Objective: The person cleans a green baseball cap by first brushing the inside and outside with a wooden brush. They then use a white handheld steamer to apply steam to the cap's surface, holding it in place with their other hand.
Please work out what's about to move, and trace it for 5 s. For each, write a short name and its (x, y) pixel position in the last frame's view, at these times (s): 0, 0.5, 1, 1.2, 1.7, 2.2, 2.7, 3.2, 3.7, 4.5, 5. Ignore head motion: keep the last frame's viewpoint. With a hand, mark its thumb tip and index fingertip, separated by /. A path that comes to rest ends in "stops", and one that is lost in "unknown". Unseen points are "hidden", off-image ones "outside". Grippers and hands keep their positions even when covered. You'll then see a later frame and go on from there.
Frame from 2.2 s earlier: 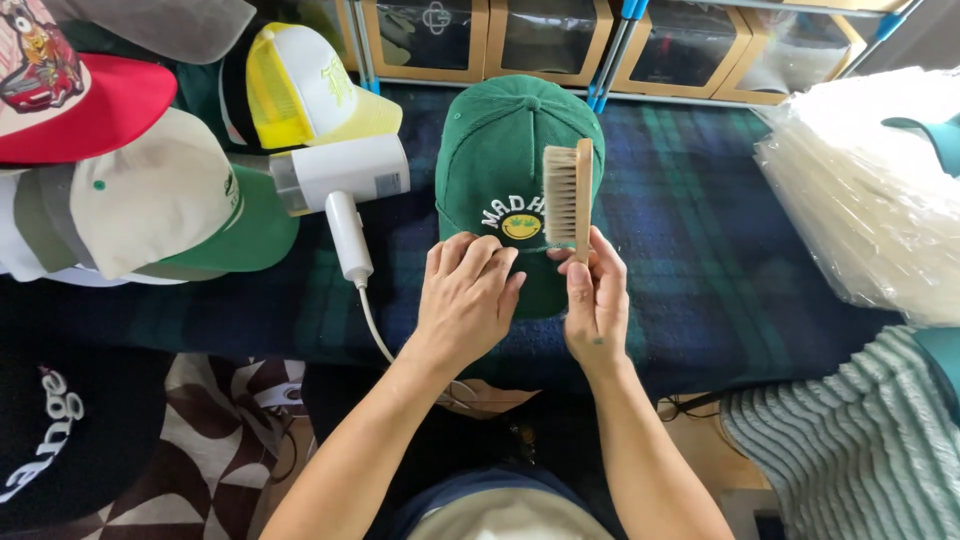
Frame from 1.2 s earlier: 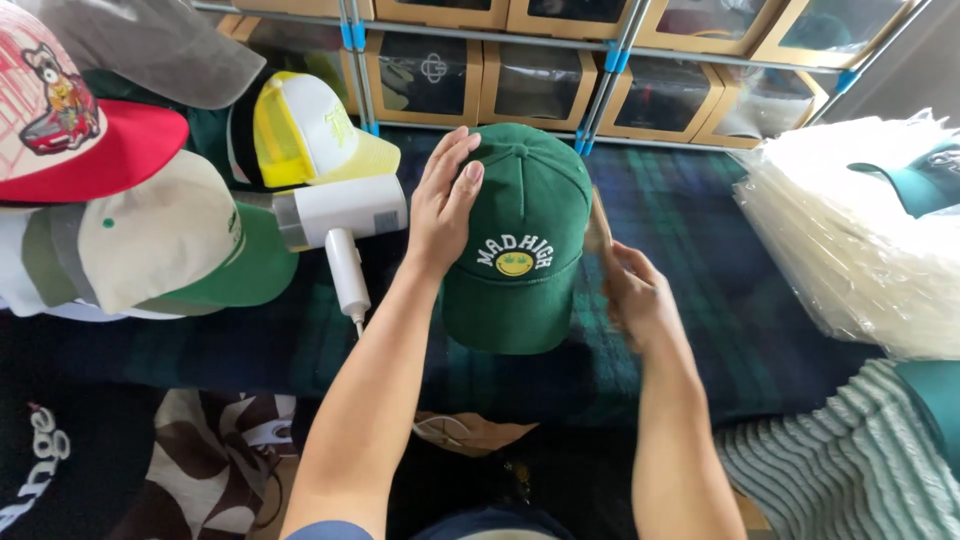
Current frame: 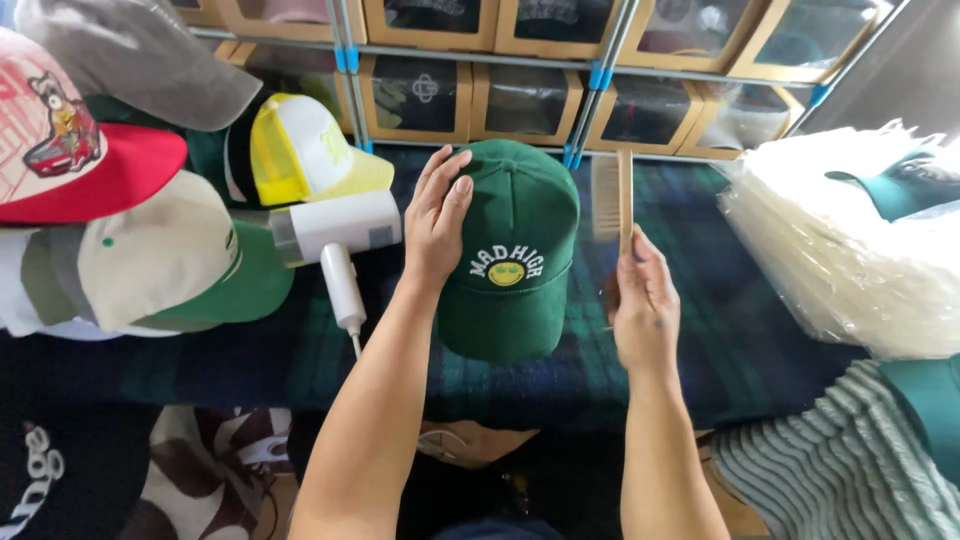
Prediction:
wooden brush: (618, 210) (525, 137) (577, 188) (596, 207) (604, 211) (617, 205) (629, 199) (455, 69) (557, 141) (476, 121) (488, 126)
left hand: (468, 176)/(469, 151) (467, 176)/(466, 150) (466, 175)/(466, 148) (463, 179)/(465, 152) (464, 176)/(465, 149) (465, 179)/(468, 153) (469, 177)/(460, 156) (474, 130)/(455, 87) (525, 142)/(524, 133) (447, 135)/(442, 152) (468, 133)/(458, 154)
right hand: (620, 264)/(619, 234) (568, 165)/(559, 150) (586, 233)/(574, 221) (607, 243)/(598, 227) (610, 272)/(610, 244) (585, 214)/(575, 217) (628, 255)/(635, 228) (489, 229)/(499, 196) (487, 234)/(492, 207) (542, 160)/(535, 143) (566, 164)/(560, 152)

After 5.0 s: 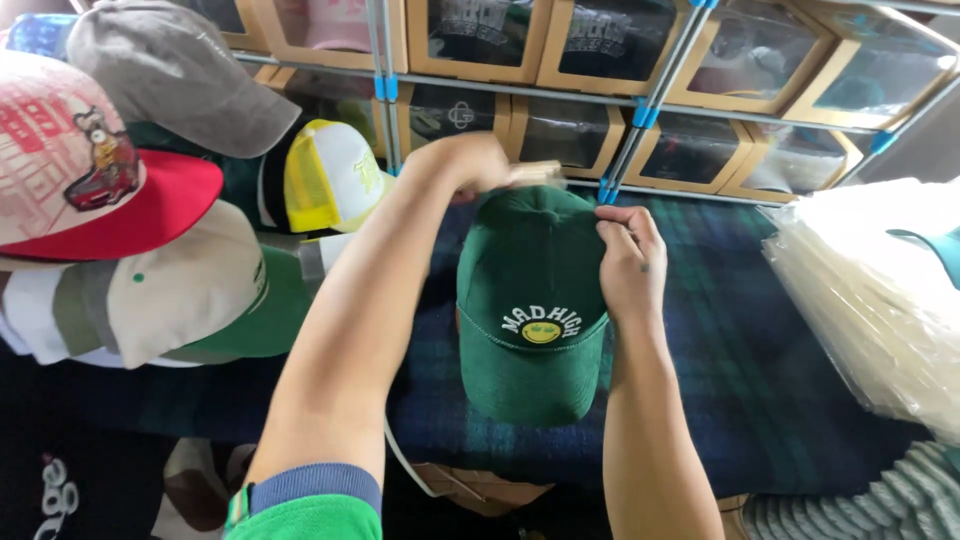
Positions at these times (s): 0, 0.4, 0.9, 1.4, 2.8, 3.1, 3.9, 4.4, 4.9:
wooden brush: (525, 175) (543, 156) (432, 228) (443, 288) (518, 175) (504, 151) (464, 332) (477, 321) (464, 353)
left hand: (504, 182)/(491, 201) (504, 192)/(499, 193) (436, 268)/(435, 260) (437, 312)/(437, 289) (491, 185)/(471, 202) (486, 183)/(474, 191) (510, 385)/(491, 378) (487, 387)/(456, 349) (465, 379)/(467, 354)
right hand: (607, 222)/(600, 208) (582, 201)/(573, 195) (581, 205)/(560, 193) (584, 202)/(565, 192) (621, 221)/(610, 204) (601, 204)/(592, 192) (502, 441)/(501, 369) (550, 357)/(546, 330) (511, 402)/(511, 390)

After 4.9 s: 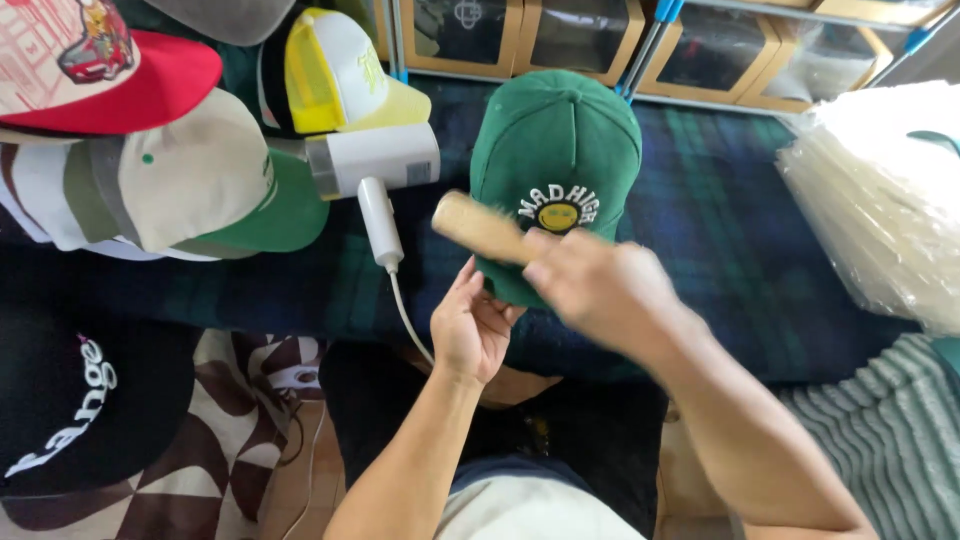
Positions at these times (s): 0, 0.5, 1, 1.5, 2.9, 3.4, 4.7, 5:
wooden brush: (486, 231) (472, 270) (549, 283) (520, 272) (556, 245) (621, 151) (693, 204) (603, 148)
left hand: (481, 273)/(482, 250) (438, 270)/(484, 255) (490, 275)/(501, 261) (497, 284)/(505, 271) (498, 282)/(507, 276) (501, 280)/(513, 274) (506, 281)/(517, 285) (535, 215)/(519, 225)
right hand: (533, 275)/(531, 267) (533, 301)/(523, 283) (610, 316)/(608, 295) (592, 273)/(583, 265) (614, 262)/(619, 250) (655, 221)/(656, 204) (720, 246)/(720, 229) (645, 216)/(642, 205)

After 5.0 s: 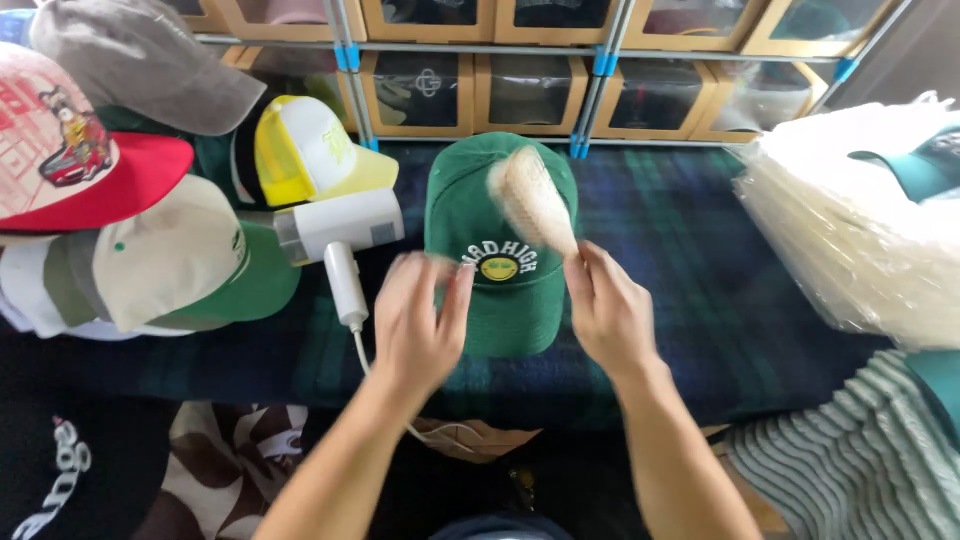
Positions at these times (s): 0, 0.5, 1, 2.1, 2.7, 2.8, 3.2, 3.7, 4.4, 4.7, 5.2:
wooden brush: (537, 206) (603, 214) (551, 173) (599, 229) (564, 149) (581, 200) (605, 181) (569, 192) (589, 237) (553, 174) (561, 137)
left hand: (472, 274)/(458, 285) (513, 282)/(435, 200) (482, 200)/(461, 145) (462, 186)/(466, 158) (462, 185)/(467, 159) (462, 185)/(468, 159) (462, 187)/(466, 160) (459, 188)/(464, 161) (460, 187)/(467, 160) (462, 186)/(465, 159) (557, 223)/(528, 167)
right hand: (584, 264)/(582, 254) (616, 258)/(599, 262) (578, 244)/(580, 213) (597, 296)/(607, 263) (583, 190)/(576, 194) (588, 205)/(587, 206) (615, 241)/(610, 218) (585, 258)/(582, 230) (606, 281)/(596, 258) (584, 241)/(580, 214) (567, 233)/(588, 197)

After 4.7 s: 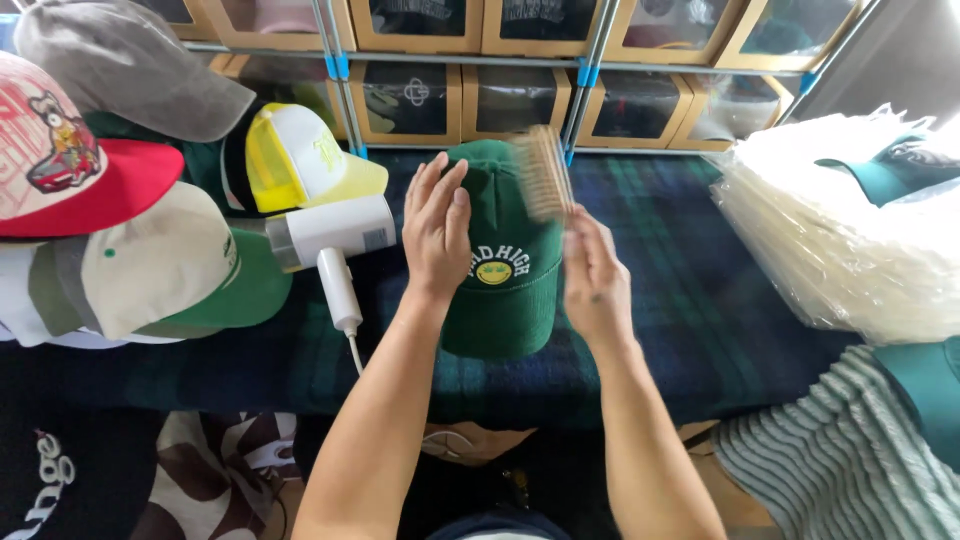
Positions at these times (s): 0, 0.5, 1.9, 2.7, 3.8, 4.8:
wooden brush: (547, 180) (557, 144) (486, 128) (490, 124) (410, 135) (424, 155)
left hand: (460, 191)/(462, 165) (554, 226)/(525, 172) (460, 121)/(458, 133) (449, 124)/(445, 150) (382, 166)/(386, 138) (403, 208)/(391, 172)
right hand: (578, 244)/(574, 219) (563, 236)/(583, 201) (508, 208)/(509, 195) (508, 211)/(507, 197) (543, 173)/(535, 161) (545, 172)/(537, 160)

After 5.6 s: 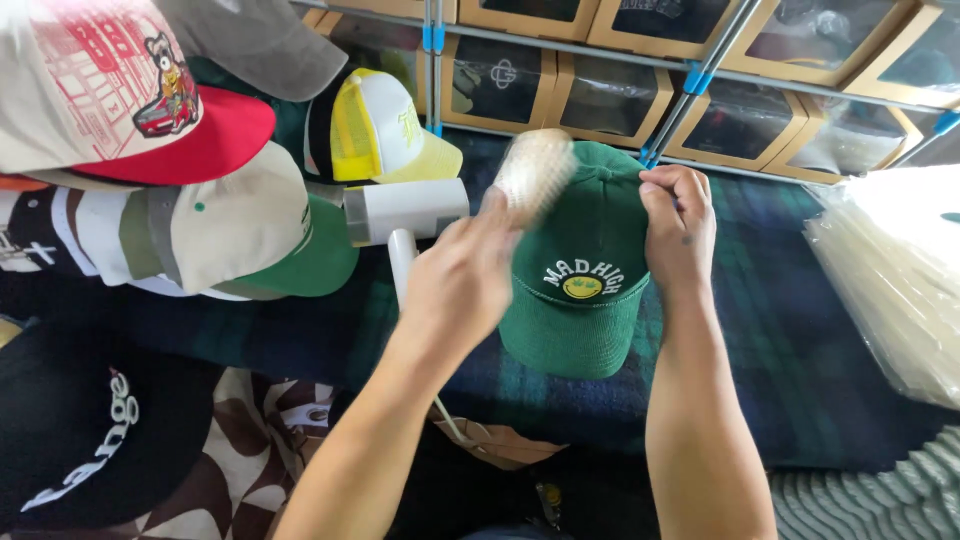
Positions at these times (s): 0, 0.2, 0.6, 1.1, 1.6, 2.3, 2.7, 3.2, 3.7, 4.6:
wooden brush: (530, 180) (532, 158) (571, 153) (568, 170) (591, 137) (490, 174) (564, 246) (482, 251) (465, 339) (740, 262)
left hand: (498, 239)/(501, 188) (507, 189)/(510, 170) (536, 192)/(536, 156) (525, 212)/(543, 171) (556, 147)/(567, 136) (466, 167)/(477, 176) (543, 336)/(548, 302) (516, 344)/(496, 302) (499, 348)/(493, 325) (496, 336)/(471, 304)
right hand: (648, 188)/(645, 177) (643, 183)/(645, 178) (644, 186)/(645, 179) (645, 191)/(643, 178) (646, 189)/(642, 175) (670, 192)/(666, 183) (529, 339)/(575, 275) (527, 292)/(498, 248) (552, 334)/(542, 332) (749, 301)/(754, 290)

